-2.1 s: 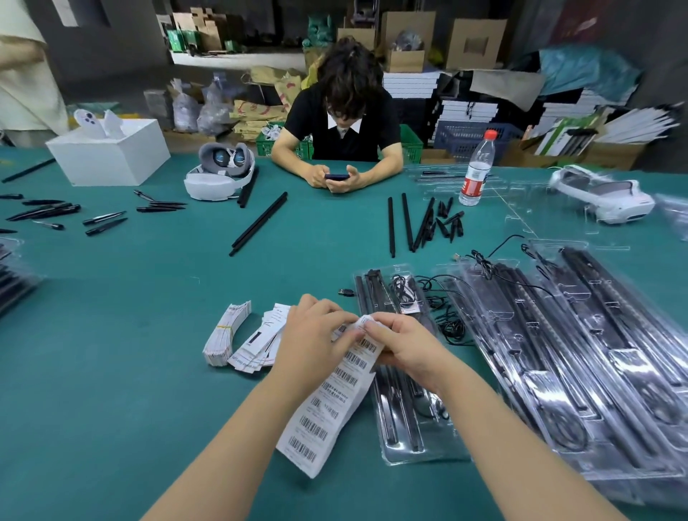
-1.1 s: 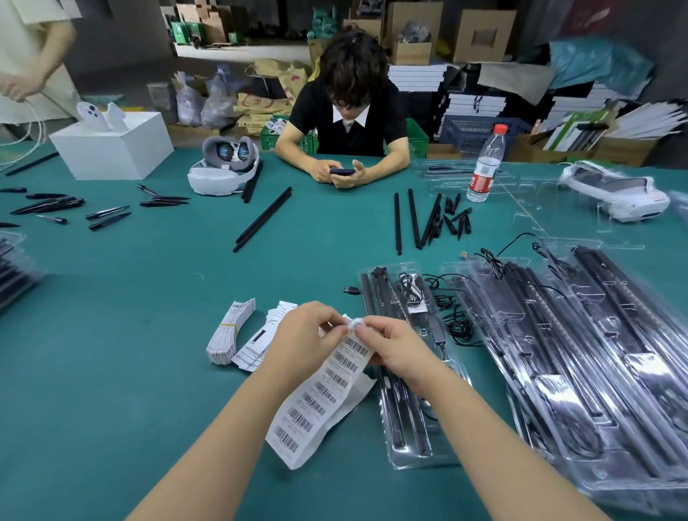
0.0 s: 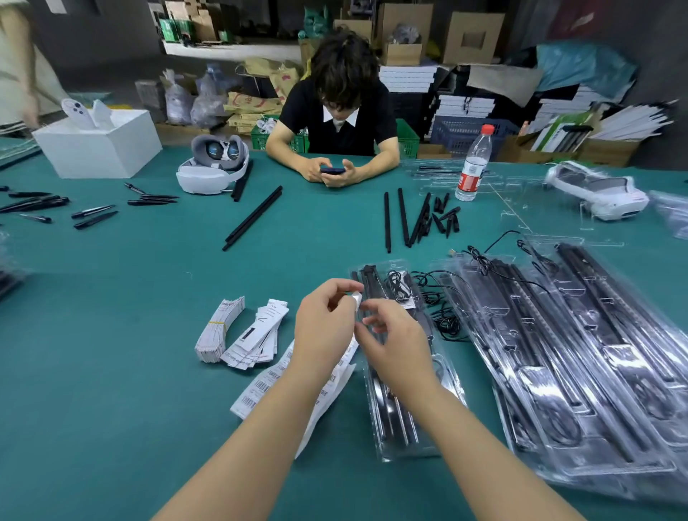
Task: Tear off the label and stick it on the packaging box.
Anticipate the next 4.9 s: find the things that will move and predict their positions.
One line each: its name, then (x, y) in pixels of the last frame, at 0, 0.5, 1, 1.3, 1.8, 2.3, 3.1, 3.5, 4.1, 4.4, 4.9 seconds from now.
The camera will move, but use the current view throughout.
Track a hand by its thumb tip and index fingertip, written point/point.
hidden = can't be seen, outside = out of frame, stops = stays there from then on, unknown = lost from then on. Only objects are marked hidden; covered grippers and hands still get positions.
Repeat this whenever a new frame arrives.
small barcode sticker: (356, 300) (404, 330) (417, 350) (422, 351) (422, 368) (419, 382) stops
clear blister pack of black rods: (403, 360) (403, 360) (403, 360) (403, 360) (395, 356) (389, 354) stops
left hand: (347, 300)/(365, 289) (394, 332)/(411, 318) (419, 334)/(419, 335) (417, 334)/(417, 336) (424, 360)/(419, 354) (420, 378)/(418, 369) (422, 382)/(420, 374) (430, 395)/(418, 344) (424, 366)/(411, 350) (421, 398)/(411, 343) (428, 410)/(412, 343)
right hand: (354, 321)/(357, 307) (401, 356)/(395, 353) (419, 353)/(416, 365) (434, 371)/(432, 378) (413, 418)/(433, 377) (406, 421)/(428, 388) (408, 429)/(421, 413) (408, 429)/(419, 414) (408, 429)/(420, 414) (408, 430)/(419, 416) (443, 384)/(441, 373)

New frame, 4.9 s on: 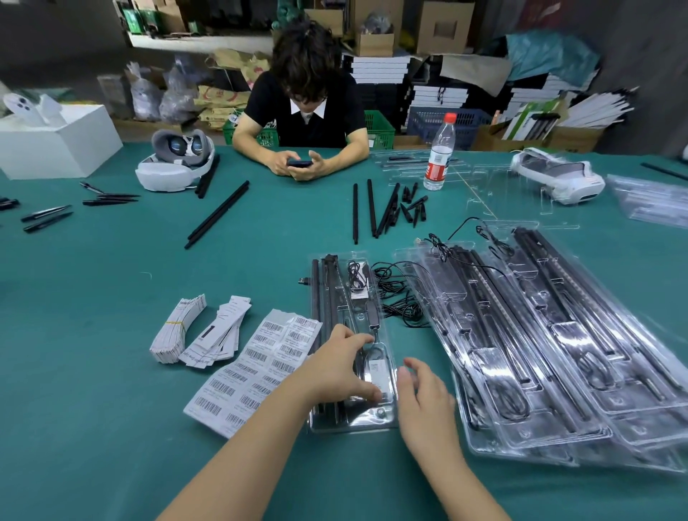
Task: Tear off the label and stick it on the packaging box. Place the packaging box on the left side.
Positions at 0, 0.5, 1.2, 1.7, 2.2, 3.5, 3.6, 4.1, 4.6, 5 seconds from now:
barcode label sheet: (254, 372) (254, 372) (254, 372) (254, 372) (254, 372) (261, 353) (266, 351) (273, 354) stops
clear blister pack of black rods: (349, 342) (341, 323) (322, 314) (251, 277) (95, 340) (91, 349) stops
clear blister pack of black rods: (500, 342) (500, 342) (500, 342) (500, 342) (500, 342) (500, 342) (500, 342) (500, 342) (505, 333) (457, 315)
loose stack of white labels: (217, 333) (217, 333) (217, 333) (217, 333) (217, 333) (249, 296) (255, 293) (258, 297) (261, 301) (261, 301)
left hand: (386, 396)/(373, 332) (370, 278)/(355, 301) (277, 326)/(291, 309) (187, 272)/(197, 291) (33, 348)/(47, 357) (267, 308)/(251, 273) (273, 304)/(257, 271) (276, 275)/(261, 265) (386, 301)/(391, 302) (374, 288)/(356, 268)
right hand: (401, 370)/(401, 359) (393, 330)/(374, 318) (337, 355)/(333, 349) (325, 373)/(340, 341) (320, 375)/(333, 347) (249, 426)/(250, 375) (262, 415)/(267, 372) (392, 316)/(413, 281) (439, 314)/(431, 275) (441, 293)/(426, 254)

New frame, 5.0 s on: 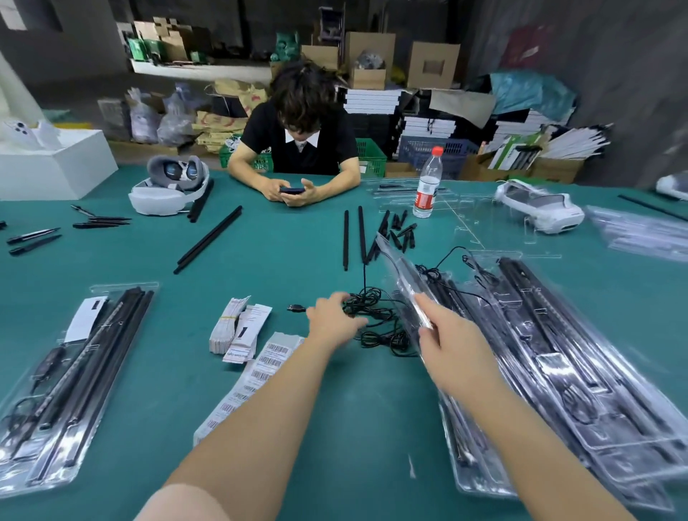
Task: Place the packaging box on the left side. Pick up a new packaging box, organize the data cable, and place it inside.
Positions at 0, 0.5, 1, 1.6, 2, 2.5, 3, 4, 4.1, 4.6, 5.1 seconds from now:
clear blister pack of black rods: (443, 346) (440, 335) (441, 333) (459, 328) (463, 321) (461, 319) (373, 404) (370, 428) stops
black USB cable: (365, 301) (367, 293) (382, 306) (388, 265) (358, 256) (366, 210) (274, 263) (302, 305) (303, 311) (299, 323) (290, 321)
left hand: (363, 316)/(345, 296) (359, 297)/(360, 304) (389, 329)/(385, 326) (394, 284)/(393, 280) (379, 287)/(379, 281) (360, 246)/(362, 252) (241, 264)/(242, 280) (279, 294)/(285, 298) (282, 301)/(286, 305) (279, 314)/(280, 315) (285, 331)/(301, 311)
right hand: (427, 324)/(413, 286) (431, 313)/(421, 271) (438, 312)/(425, 271) (458, 302)/(444, 263) (459, 303)/(453, 264) (457, 305)/(452, 266) (338, 415)/(342, 344) (307, 292)/(308, 295) (310, 299)/(306, 307) (306, 314)/(297, 324) (292, 313)/(281, 320)

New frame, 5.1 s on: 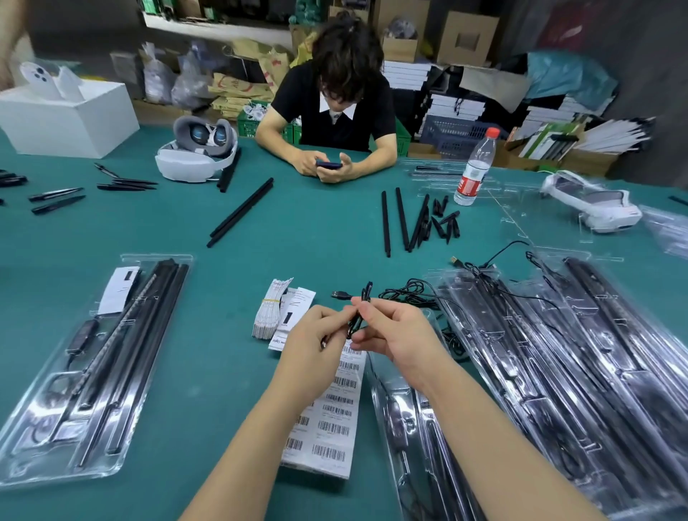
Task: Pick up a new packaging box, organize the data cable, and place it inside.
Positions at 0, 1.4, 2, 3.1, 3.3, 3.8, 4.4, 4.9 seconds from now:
black USB cable: (354, 314) (355, 310) (355, 302) (333, 325) (328, 322) (333, 316) (367, 310) (355, 308)
left hand: (344, 323)/(365, 304) (344, 328)/(345, 320) (339, 321)/(344, 295) (316, 323)/(334, 318) (311, 318)/(331, 313) (317, 317)/(333, 306) (354, 318)/(359, 282) (345, 309)/(350, 316)
right hand: (356, 305)/(345, 312) (354, 314)/(348, 320) (350, 305)/(345, 296) (334, 332)/(323, 324) (333, 329)/(324, 330) (341, 320)/(325, 316) (356, 313)/(358, 328) (358, 309)/(354, 314)

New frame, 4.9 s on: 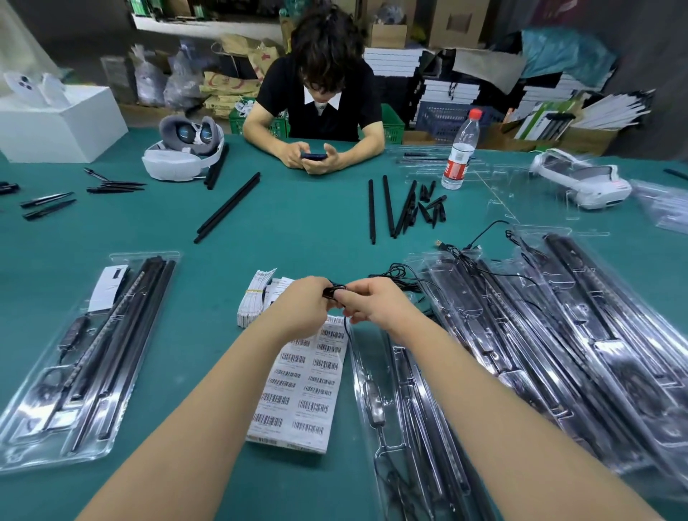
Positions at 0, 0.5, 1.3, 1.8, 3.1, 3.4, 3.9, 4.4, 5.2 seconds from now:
black USB cable: (333, 293) (334, 295) (335, 292) (346, 309) (359, 315) (359, 313) (345, 328) (359, 336) (372, 338)
left hand: (325, 295)/(330, 301) (341, 304)/(341, 301) (336, 288)/(338, 305) (351, 303)/(355, 317) (366, 325)/(346, 338) (359, 321)/(349, 337) (346, 327)/(342, 341) (364, 338)/(353, 348) (355, 339)/(354, 344)
right hand: (335, 294)/(333, 299) (342, 292)/(337, 298) (344, 303)/(340, 303) (354, 310)/(350, 311) (358, 310)/(357, 316) (356, 304)/(359, 304) (357, 364)/(371, 320) (366, 358)/(379, 317) (364, 363)/(373, 321)

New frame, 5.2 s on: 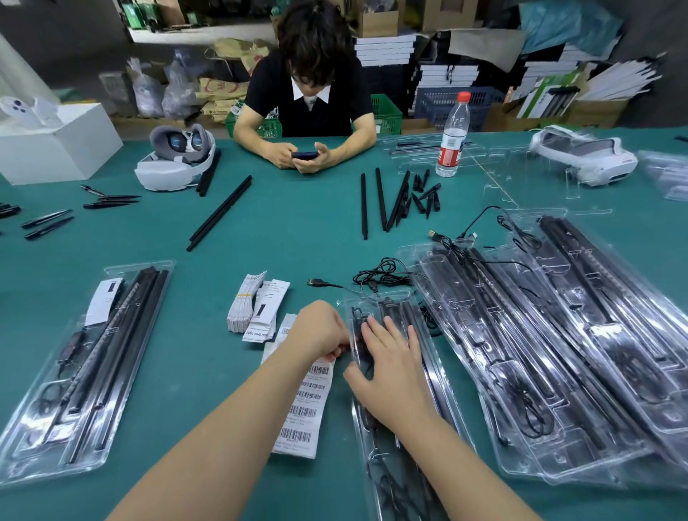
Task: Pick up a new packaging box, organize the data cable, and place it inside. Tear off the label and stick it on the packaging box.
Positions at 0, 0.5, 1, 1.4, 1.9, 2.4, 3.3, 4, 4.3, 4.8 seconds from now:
white label with black mark: hidden hidden hidden hidden (265, 310) (275, 292) (325, 334) (337, 333) (337, 324) (340, 329)
left hand: (345, 338)/(343, 342) (349, 313)/(339, 318) (351, 317)/(337, 322) (303, 297)/(307, 300) (327, 337)/(336, 317) (274, 305)/(261, 312) (313, 338)/(313, 323) (328, 330)/(329, 331) (324, 337)/(334, 327) (327, 336)/(342, 328)

